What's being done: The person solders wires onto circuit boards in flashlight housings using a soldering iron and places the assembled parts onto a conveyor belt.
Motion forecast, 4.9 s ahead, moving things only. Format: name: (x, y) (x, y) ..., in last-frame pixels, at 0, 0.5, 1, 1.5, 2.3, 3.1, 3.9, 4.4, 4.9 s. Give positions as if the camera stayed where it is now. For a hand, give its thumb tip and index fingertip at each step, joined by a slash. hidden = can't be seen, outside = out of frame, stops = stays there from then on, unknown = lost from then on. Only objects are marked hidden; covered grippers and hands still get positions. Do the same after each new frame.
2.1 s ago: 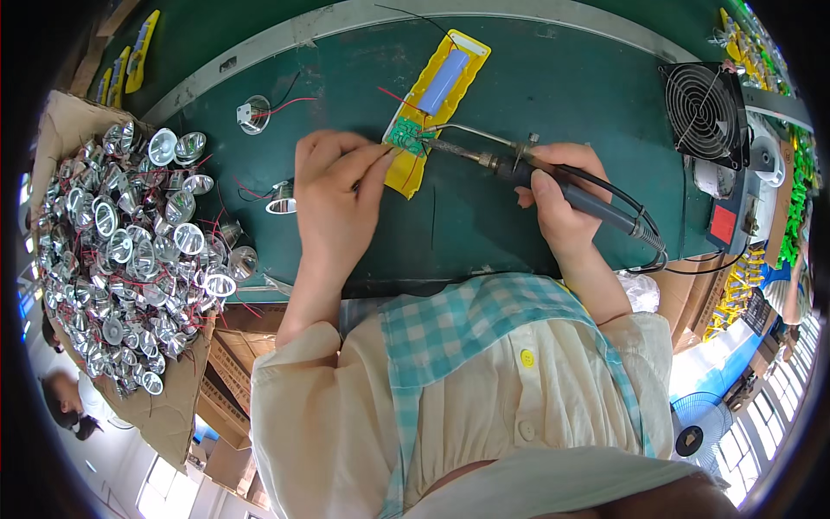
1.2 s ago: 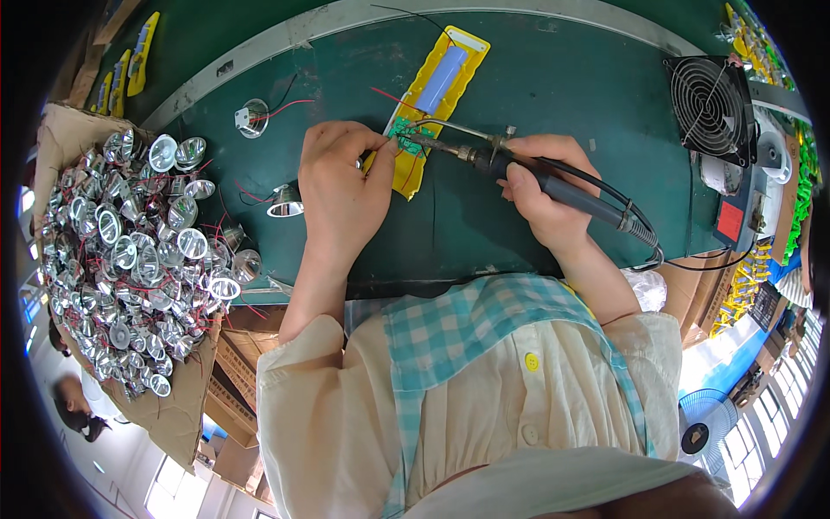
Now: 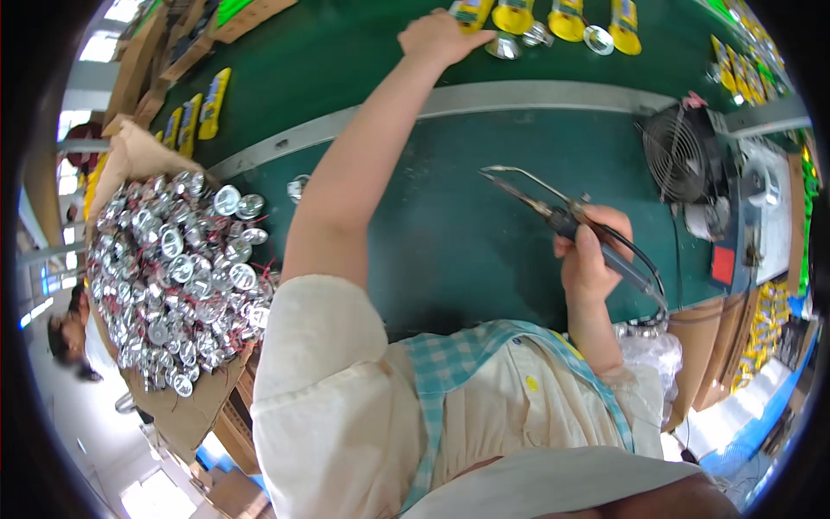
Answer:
soldering iron with solder feeder: (577, 231) (584, 219) (594, 234) (584, 234) (525, 248) (525, 245) (530, 248) (526, 252) (523, 251)
yellow flashlight housing with battery: (214, 104) (217, 94) (410, 145) (450, 198) stops
silver reflector with wires: (429, 114) (460, 52) (460, 52) (460, 52) hidden hidden hidden hidden hidden
silver reflector with wires: (298, 189) (298, 189) (298, 189) (305, 189) (390, 232) hidden (377, 242) hidden hidden
left hand: (496, 33)/(436, 14) (225, 110)/(204, 117) (393, 197)/(373, 164) (330, 188)/(322, 174) (406, 219)/(403, 217) unknown
right hand: (583, 229)/(592, 213) (593, 218)/(598, 200) (601, 233)/(605, 213) (607, 239)/(610, 208) (526, 250)/(535, 229) (523, 246)/(533, 226) (533, 247)/(540, 227) (526, 251)/(534, 231) (524, 253)/(532, 232)

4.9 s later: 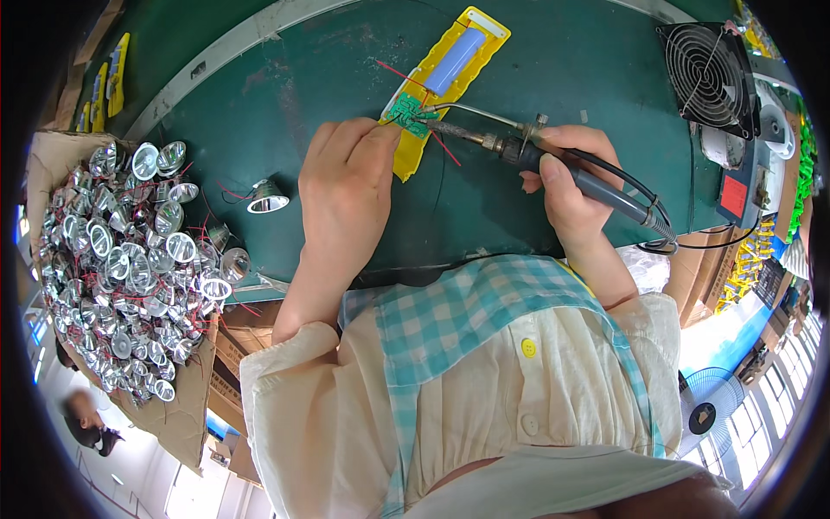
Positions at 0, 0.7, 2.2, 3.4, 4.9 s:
soldering iron with solder feeder: (542, 161) (549, 161) (649, 158) (561, 131) (640, 145)
yellow flashlight housing with battery: hidden hidden outside (463, 60) outside
right hand: (543, 163)/(553, 135) (553, 164)/(561, 137) (654, 160)/(663, 142) (551, 132)/(562, 105) (643, 142)/(656, 125)

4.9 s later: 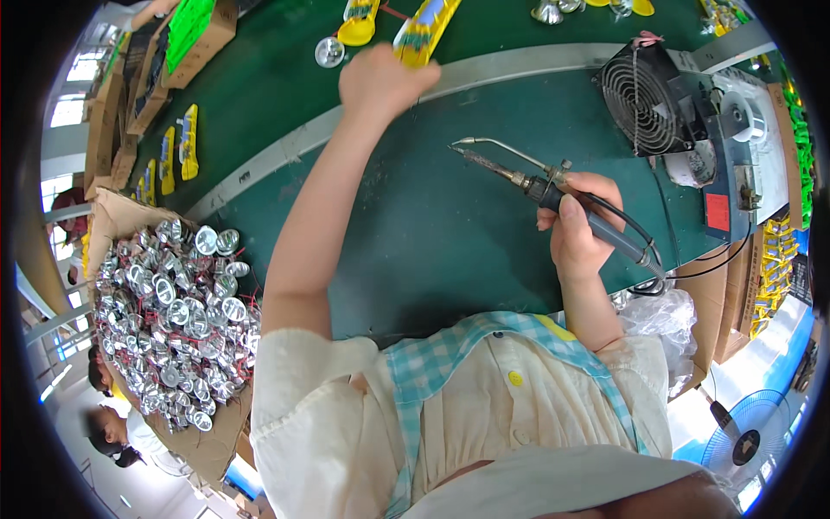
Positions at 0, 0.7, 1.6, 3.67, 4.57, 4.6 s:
soldering iron with solder feeder: (562, 202) (560, 186) (569, 187) (469, 230) stops
yellow flashlight housing with battery: (425, 29) outside stops
yellow flashlight housing with battery: (189, 141) (191, 138) (388, 195) stops
silver reflector with wires: (300, 280) (300, 280) (300, 280) hidden (342, 244) (343, 246)
left hand: (432, 75)/(399, 69) (205, 149)/(192, 152) (377, 246)/(335, 214) (374, 233)/(372, 229) (364, 225)/(362, 222) (365, 225)/(363, 223)
right hand: (564, 200)/(574, 180) (568, 186)/(577, 171) (580, 185)/(585, 167) (470, 233)/(473, 210) (472, 226)/(476, 202) (471, 226)/(475, 202)

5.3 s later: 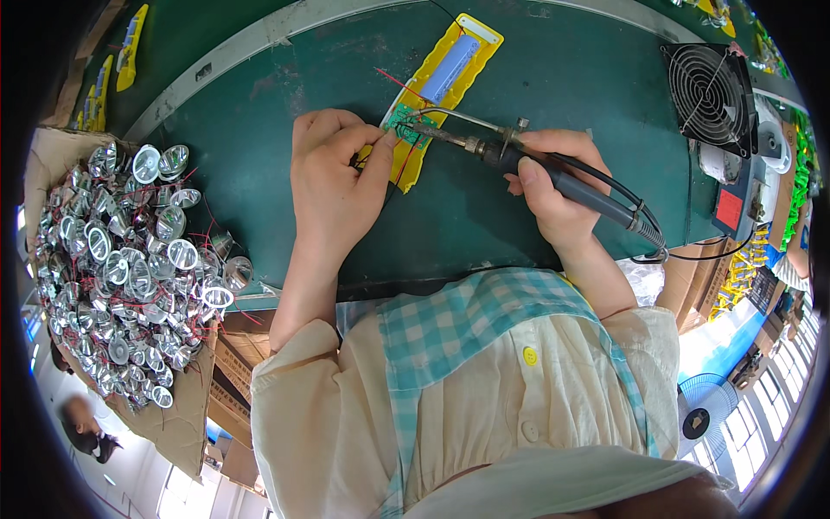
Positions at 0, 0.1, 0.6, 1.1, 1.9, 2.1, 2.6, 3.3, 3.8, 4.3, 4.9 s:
soldering iron with solder feeder: (525, 162) (533, 162) (556, 160) (624, 169) (627, 139) (630, 136) (651, 150) (638, 142) (641, 143) (632, 156) (660, 139)
yellow flashlight housing with battery: (433, 100) (433, 100) (433, 100) outside outside stops
yellow flashlight housing with battery: (131, 47) (131, 47) (131, 47) (131, 47) (131, 47) (131, 47) (192, 17) (372, 114) stops
silver reflector with wires: (355, 162) (356, 161) (349, 66) outside outside stops
small white plastic piece: hidden hidden hidden outside outside outside outside outside hidden hidden (702, 174)
left hand: (386, 141)/(384, 138) (386, 141)/(384, 138) (408, 147)/(376, 124) outside outside outside/(136, 12) (220, 17)/(192, 25) outside outside (187, 7)/(185, 6) (585, 124)/(599, 99)
right hand: (524, 168)/(534, 139) (532, 167)/(542, 138) (559, 162)/(566, 136) (629, 164)/(639, 145) (643, 139)/(645, 126) (644, 138)/(646, 126) (668, 158)/(668, 138) (658, 149)/(656, 133) (660, 148)/(661, 131) (643, 154)/(651, 137) (654, 150)/(651, 82)

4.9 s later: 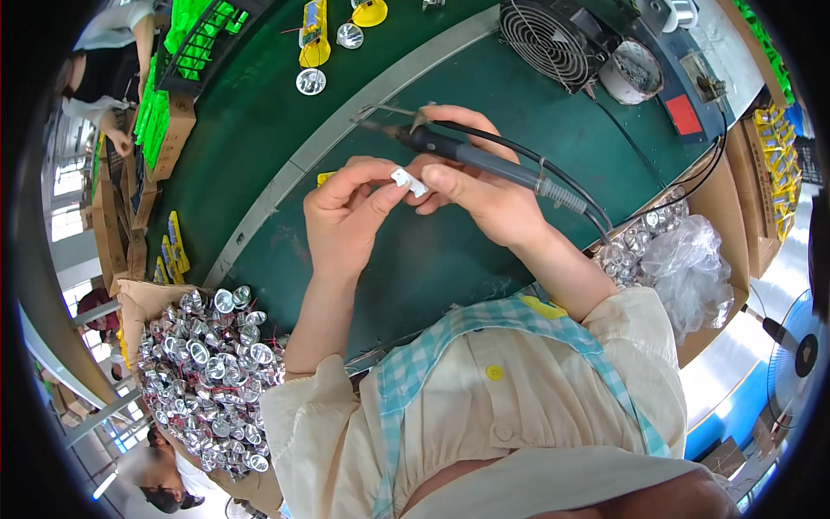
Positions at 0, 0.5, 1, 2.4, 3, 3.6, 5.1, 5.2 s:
soldering iron with solder feeder: (460, 152) (478, 159) (470, 175) (434, 148) (428, 128) (497, 91) (497, 127) (482, 133)
yellow flashlight housing with battery: (328, 182) (328, 182) (328, 182) (377, 227) (379, 253) (351, 243) stops
small white plastic piece: (409, 182) (423, 194) (423, 202) (342, 197) hidden hidden hidden hidden
left hand: (399, 191)/(395, 170) (409, 214)/(401, 188) (426, 217)/(418, 200) (405, 240)/(377, 214) (397, 244)/(366, 225) (216, 331)/(199, 346) (220, 338)/(217, 339) (233, 320)/(230, 319)
right hand: (439, 172)/(434, 117) (437, 204)/(463, 125) (435, 209)/(462, 143) (410, 173)/(411, 111) (413, 149)/(411, 94) (572, 90)/(493, 51) (509, 115)/(496, 97) (499, 124)/(486, 106)

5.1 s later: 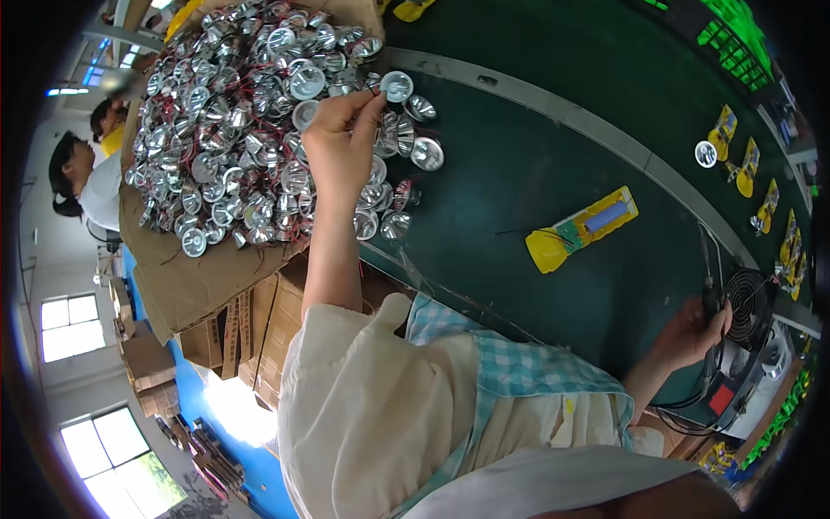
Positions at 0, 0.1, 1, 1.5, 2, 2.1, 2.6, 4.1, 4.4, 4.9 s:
soldering iron with solder feeder: (712, 311) (708, 305) (688, 290) (679, 296) (669, 296) (654, 293) (638, 215) (630, 312) (626, 304) (622, 302)
silver reflector with wires: (427, 153) (427, 153) (497, 196) (497, 229) (497, 229) (497, 229) (497, 229) hidden hidden hidden
left hand: (379, 105)/(372, 100) (415, 114)/(410, 108) (502, 217)/(505, 206) (494, 184)/(496, 175) (538, 243)/(547, 237) (532, 248)/(539, 238) (558, 280)/(559, 269) (539, 239)/(540, 233) (545, 250)/(548, 245) (546, 249)/(550, 245)
right hand: (724, 319)/(728, 304) (719, 317)/(723, 301) (701, 294)/(701, 275) (693, 303)/(699, 285) (682, 303)/(683, 279) (669, 291)/(666, 265) (661, 222)/(648, 195) (633, 315)/(642, 297) (624, 304)/(635, 289) (622, 300)/(633, 287)

